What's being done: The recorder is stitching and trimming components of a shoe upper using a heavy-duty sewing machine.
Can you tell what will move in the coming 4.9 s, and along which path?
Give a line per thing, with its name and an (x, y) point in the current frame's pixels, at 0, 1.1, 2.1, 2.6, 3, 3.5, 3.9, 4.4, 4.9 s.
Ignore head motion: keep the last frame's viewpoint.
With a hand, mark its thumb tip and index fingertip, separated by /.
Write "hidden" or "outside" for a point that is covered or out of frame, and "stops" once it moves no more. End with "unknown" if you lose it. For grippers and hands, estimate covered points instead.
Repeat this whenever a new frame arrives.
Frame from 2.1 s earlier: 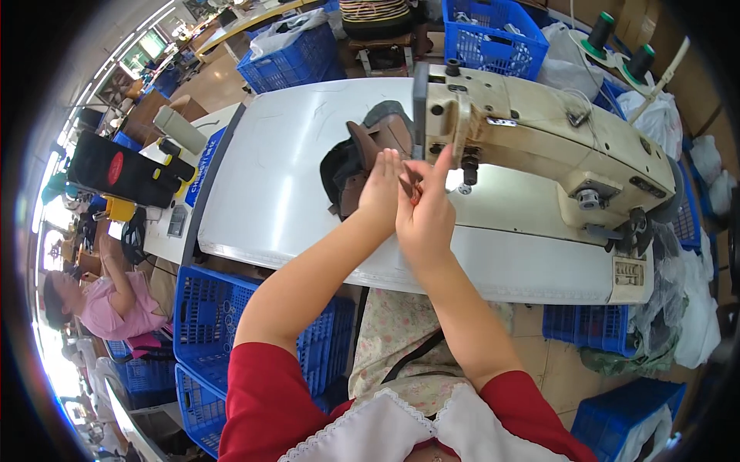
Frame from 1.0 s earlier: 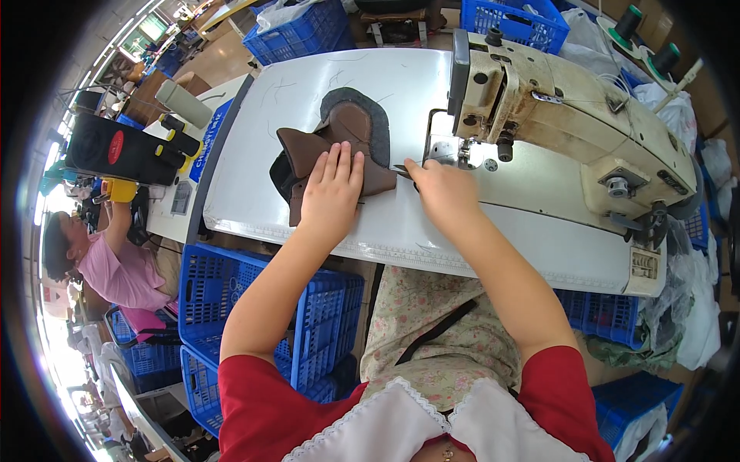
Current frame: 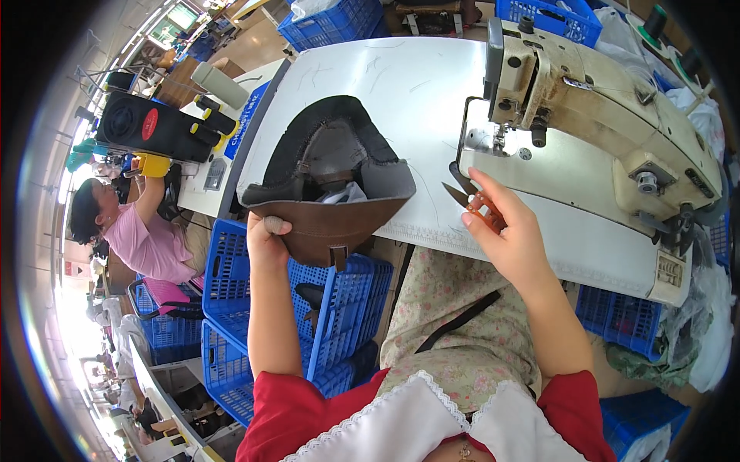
brown leather shoe upper with grey toe trim: (332, 185) (337, 205) (298, 273) stops
orange-handled thread snips: (467, 200) (453, 223) (522, 140) (593, 185) (634, 219) (667, 255) (669, 274) stops
brown leather shoe upper with black lining: hidden hidden (378, 413) (421, 411) (316, 417) (397, 272) (465, 276) (513, 325) (498, 354)
left hand: (279, 232)/(279, 188) (286, 276)/(282, 211) (383, 423)/(385, 420) (417, 406)/(416, 406) (305, 441)/(291, 430) (324, 294)/(324, 269) (406, 266)/(424, 235) (442, 313)/(431, 255) (477, 334)/(492, 296)
right hand: (468, 219)/(470, 176) (448, 241)/(444, 208) (525, 153)/(527, 132) (526, 158)/(529, 132) (534, 221)/(526, 215) (662, 265)/(663, 250) (553, 325)/(554, 307) (523, 324)/(512, 300) (511, 335)/(498, 310)

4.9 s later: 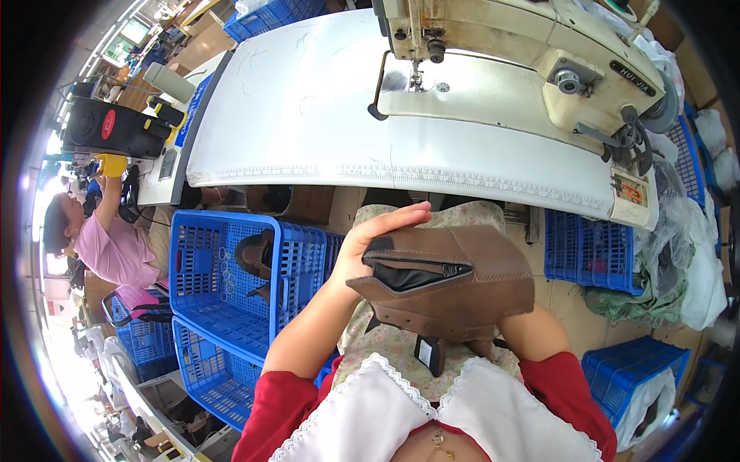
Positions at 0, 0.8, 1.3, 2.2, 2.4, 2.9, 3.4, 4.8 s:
brown leather shoe upper with black lining: (445, 283) (425, 269) (428, 207) (423, 205) (422, 190) (413, 182) (401, 186) (383, 178)
curved dark grey fabric strip: hidden hidden (665, 157) (680, 176) (688, 212) (581, 203) (563, 198) (465, 166)
left hand: (409, 254)/(420, 213) (423, 225)/(437, 211) (412, 158)/(423, 157) (414, 158)/(422, 156) (406, 138)/(422, 139) (364, 166)/(374, 146) (339, 172)/(348, 151) (287, 191)/(321, 163)
right hand: (454, 259)/(437, 238) (434, 230)/(412, 226) (642, 145)/(648, 148) (678, 172)/(681, 174) (682, 221)/(686, 213) (586, 230)/(575, 210) (570, 223)/(558, 205) (460, 196)/(473, 180)

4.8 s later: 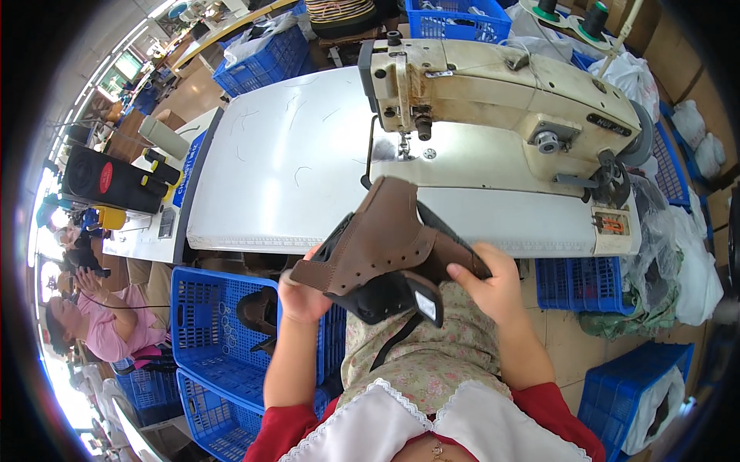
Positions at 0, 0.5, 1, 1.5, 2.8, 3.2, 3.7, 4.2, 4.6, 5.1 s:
brown leather shoe upper with black lining: (379, 252) (380, 229) (358, 226) (357, 214) (372, 212) (373, 212) (375, 210) (368, 212) (375, 210) (375, 218)
curved dark grey fabric strip: (453, 237) (437, 210) (444, 226) (426, 197) (448, 238) (418, 259) (416, 259) (415, 259) (417, 251) (443, 248)
left hand: (292, 268)/(320, 238) (354, 253)/(365, 160) (370, 198)/(369, 178) (371, 185)/(373, 173) (384, 178)/(373, 167) (385, 179)/(363, 160) (371, 229)/(374, 186) (390, 169)/(365, 157) (392, 163)/(364, 169) (388, 166)/(361, 176)
right hand: (451, 265)/(462, 249) (419, 258)/(425, 247) (451, 229)/(430, 231) (416, 183)/(406, 184) (417, 189)/(426, 187) (407, 197)/(421, 199) (406, 199)/(420, 198) (406, 198)/(419, 199) (413, 189)/(424, 194) (419, 188)/(430, 193)

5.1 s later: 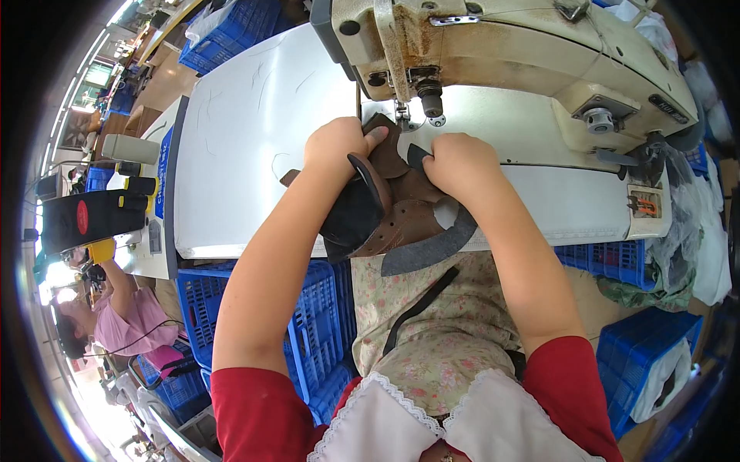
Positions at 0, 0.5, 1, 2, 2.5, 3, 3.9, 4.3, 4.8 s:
brown leather shoe upper with black lining: (376, 199) (380, 196) (390, 193) (393, 192) (393, 188) (400, 183) (402, 180) (402, 176) (403, 173)
curved dark grey fabric strip: (460, 231) (467, 211) (464, 212) (458, 216) (457, 210) (464, 188) (465, 185) stops
left hand: (385, 134)/(353, 148) (385, 131)/(354, 144) (391, 128)/(362, 141) (391, 127)/(362, 142) (391, 122)/(361, 139) (390, 114)/(361, 131) stops
right hand: (427, 159)/(440, 162) (424, 144)/(438, 153) (424, 137)/(438, 151) (422, 140)/(435, 146) (426, 139)/(434, 139) (425, 127)/(432, 121) stops

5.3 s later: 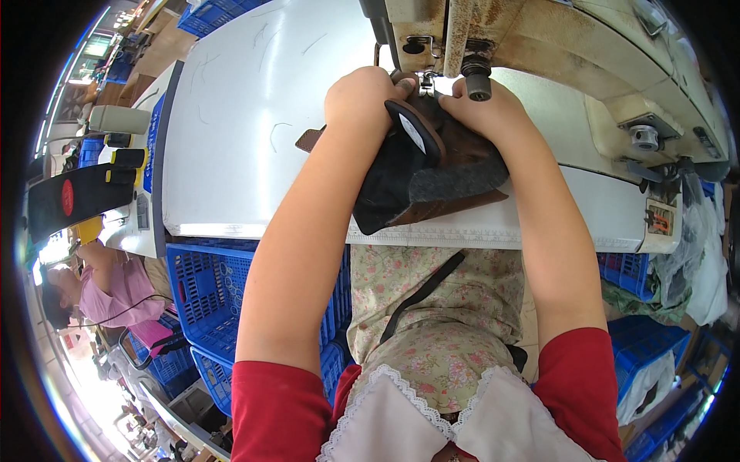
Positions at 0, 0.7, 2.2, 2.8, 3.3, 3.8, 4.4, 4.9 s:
brown leather shoe upper with black lining: (419, 154) (403, 160) (395, 164) (397, 165) (406, 164) (404, 159) (392, 147) (410, 133)
curved dark grey fabric strip: (486, 174) (465, 179) (449, 206) (444, 107) (447, 98) (447, 93) (441, 89) (448, 165)
left hand: (412, 83)/(378, 101) (407, 112)/(400, 95) (411, 120)/(381, 99) (404, 107)/(383, 100) (404, 103)/(381, 96) (405, 94)/(382, 88) (406, 85)/(383, 77) (414, 126)/(399, 108)
right hand: (447, 102)/(454, 100) (445, 103)/(454, 100) (413, 131)/(442, 130) (406, 186)/(443, 129) (410, 174)/(447, 124) (408, 158)/(443, 115) (399, 133)/(436, 108) (445, 137)/(462, 117)

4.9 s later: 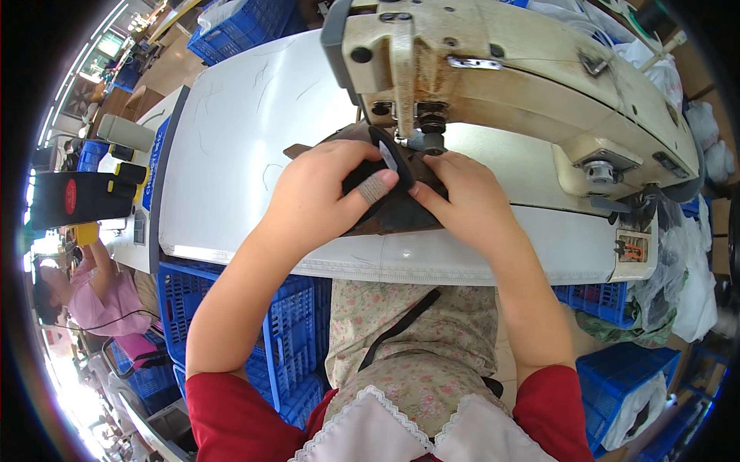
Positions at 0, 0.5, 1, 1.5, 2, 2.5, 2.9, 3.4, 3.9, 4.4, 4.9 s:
brown leather shoe upper with black lining: (382, 182) (381, 176) (355, 176) (346, 183) (346, 184) (344, 176) (343, 170) (336, 148) (327, 134) stops
curved dark grey fabric strip: (416, 210) (450, 185) (446, 159) (449, 160) (446, 169) (453, 179) (451, 181) (432, 182) (414, 182) (412, 187) (405, 192)
left hand: (382, 177)/(372, 160) (391, 210)/(382, 202) (424, 185)/(400, 170) (416, 181)/(405, 156) (417, 184)/(410, 165) (419, 190)/(410, 170) (416, 186)/(408, 170) (398, 179)/(399, 167) (380, 172)/(388, 163) (383, 183)/(400, 162) (379, 187)/(393, 168)
right hand: (413, 186)/(431, 166) (449, 195)/(438, 159) (456, 152)/(441, 142) (447, 166)/(425, 148) (450, 172)/(426, 157) (455, 177)/(426, 158) (456, 180)/(426, 158) (439, 188)/(419, 159) (419, 190)/(409, 157) (427, 188)/(414, 162) (424, 191)/(410, 170)

